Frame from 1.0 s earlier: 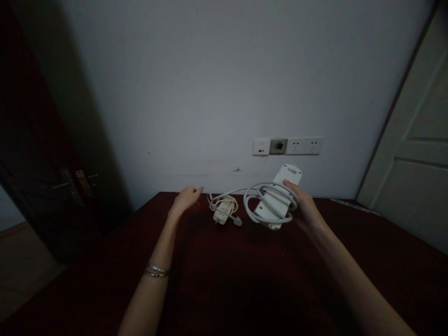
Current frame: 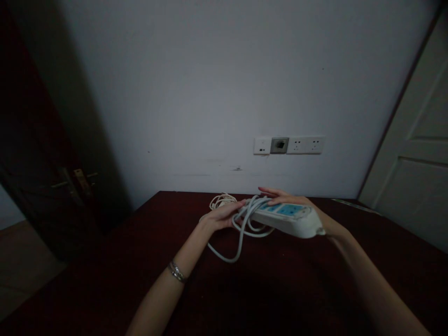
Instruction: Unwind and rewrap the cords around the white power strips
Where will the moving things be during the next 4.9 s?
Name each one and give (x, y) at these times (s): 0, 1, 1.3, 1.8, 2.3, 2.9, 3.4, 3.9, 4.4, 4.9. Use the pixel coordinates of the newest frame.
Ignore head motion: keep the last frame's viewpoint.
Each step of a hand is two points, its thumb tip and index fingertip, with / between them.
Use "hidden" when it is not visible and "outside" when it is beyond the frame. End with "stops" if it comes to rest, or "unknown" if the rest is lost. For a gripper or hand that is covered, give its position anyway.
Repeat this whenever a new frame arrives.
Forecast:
large white power strip with blue sockets and grey cord: (280, 217) (272, 193) (276, 214) (274, 195) (283, 203) (278, 212) (267, 209) (263, 207) (274, 192) (293, 192)
left hand: (245, 201)/(251, 209) (283, 241)/(282, 239) (235, 191)/(236, 203) (230, 218)/(228, 222) (207, 185)/(209, 192) (220, 207)/(218, 211) (211, 210)/(220, 201) (225, 191)/(237, 197) (257, 211)/(256, 192) (249, 234)/(262, 212)
right hand: (284, 222)/(267, 205) (277, 197)/(274, 193) (287, 220)/(282, 215) (291, 200)/(277, 195) (293, 203)/(283, 202) (291, 212)/(276, 213) (285, 221)/(273, 205) (286, 214)/(272, 200) (289, 187)/(279, 180) (303, 180)/(288, 178)

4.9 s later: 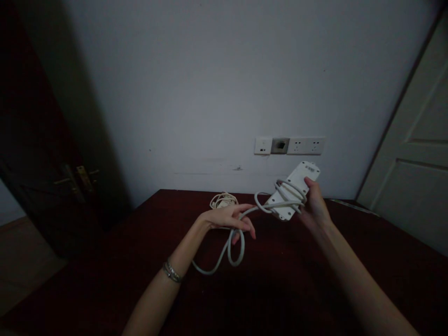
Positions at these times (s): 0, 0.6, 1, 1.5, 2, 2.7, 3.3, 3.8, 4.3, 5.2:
large white power strip with blue sockets and grey cord: (293, 191) (293, 200) (283, 201) (272, 184) (265, 189) (264, 189) (267, 188) (266, 188) (266, 186) (254, 188)
left hand: (250, 232)/(262, 210) (241, 230)/(235, 227) (240, 232)/(237, 230) (232, 213)/(230, 209) (238, 225)/(234, 219) (242, 220)/(238, 212) (247, 214)/(244, 210) (247, 210)/(248, 212) (251, 216)/(253, 209) (234, 197)/(236, 197)
right hand: (303, 179)/(288, 177) (298, 182)/(280, 184) (288, 183)/(271, 184) (278, 168)/(263, 168) (270, 171)/(258, 173) (269, 171)/(253, 174) (271, 172)/(256, 174) (272, 172)/(260, 176) unknown

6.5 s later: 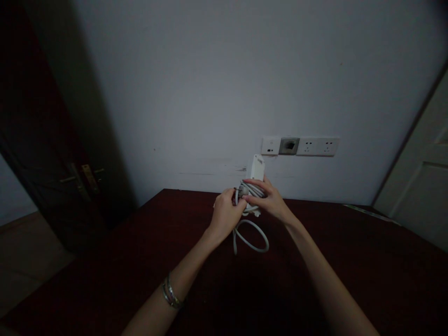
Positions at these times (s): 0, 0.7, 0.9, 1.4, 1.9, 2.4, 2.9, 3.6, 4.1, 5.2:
left hand: (243, 199)/(242, 201) (246, 205)/(247, 203) (248, 206)/(248, 203) (241, 205)/(241, 203) (240, 207)/(245, 202) (236, 209)/(245, 201) (235, 209)/(243, 202) (237, 210)/(244, 211) (235, 215)/(243, 215) (242, 208)/(238, 197)
right hand: (245, 197)/(244, 182) (247, 201)/(244, 188) (248, 201)/(245, 188) (245, 203)/(243, 193) (246, 204)/(244, 194) (247, 203)/(245, 194) (246, 203)/(244, 193) (247, 206)/(243, 197) (249, 208)/(244, 198) (254, 199)/(252, 190)

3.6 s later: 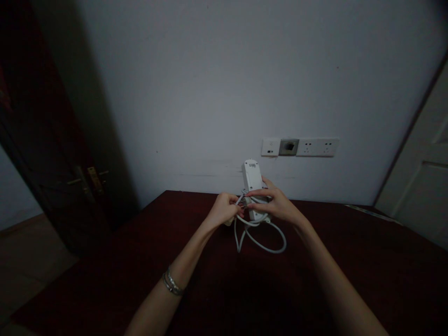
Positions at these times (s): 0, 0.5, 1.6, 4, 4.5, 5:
large white power strip with blue sockets and grey cord: (255, 190) (257, 192) (258, 189) (293, 204) (301, 203) (286, 187)
left hand: (240, 210)/(246, 211) (238, 214)/(246, 214) (245, 208)/(241, 197) (100, 73)/(100, 72) unknown
right hand: (249, 206)/(245, 197) (252, 207)/(247, 198) (256, 199)/(254, 190) (287, 192)/(285, 190) (300, 194)/(300, 192) (293, 177)/(292, 176)

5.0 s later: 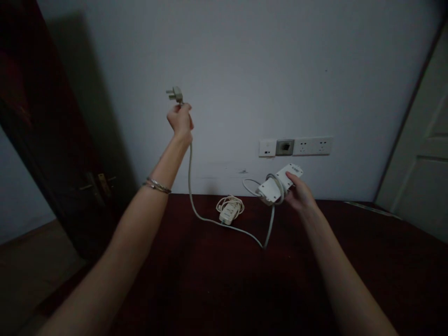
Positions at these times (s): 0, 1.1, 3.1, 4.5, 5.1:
large white power strip with blue sockets and grey cord: (279, 185) (282, 190) (314, 192) (280, 200) (280, 203)

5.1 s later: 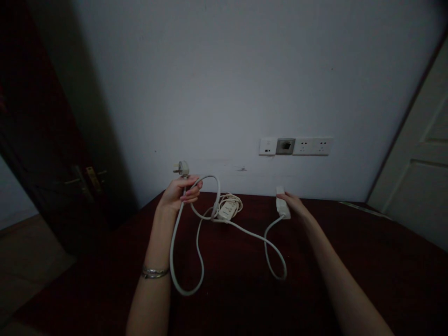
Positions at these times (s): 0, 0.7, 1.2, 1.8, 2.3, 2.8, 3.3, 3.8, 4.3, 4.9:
large white power strip with blue sockets and grey cord: (282, 203) (261, 210) (263, 211) (265, 214) (271, 213) stops
left hand: (198, 181)/(200, 188) (204, 204)/(205, 214) (221, 206)/(221, 213) (248, 241)/(248, 242) (258, 234)/(257, 243) (226, 275)/(222, 284) (220, 289)/(221, 299) (227, 232)/(226, 238) (233, 200)/(237, 213) (251, 216)/(252, 217)
right hand: (277, 196)/(279, 194) (258, 210)/(265, 199) (264, 203)/(265, 200) (267, 249)/(258, 245) (263, 235)/(257, 233) (259, 219)/(256, 221) (254, 222)/(252, 224) (250, 220)/(244, 219) (263, 194)/(260, 202) (259, 219)/(248, 206)

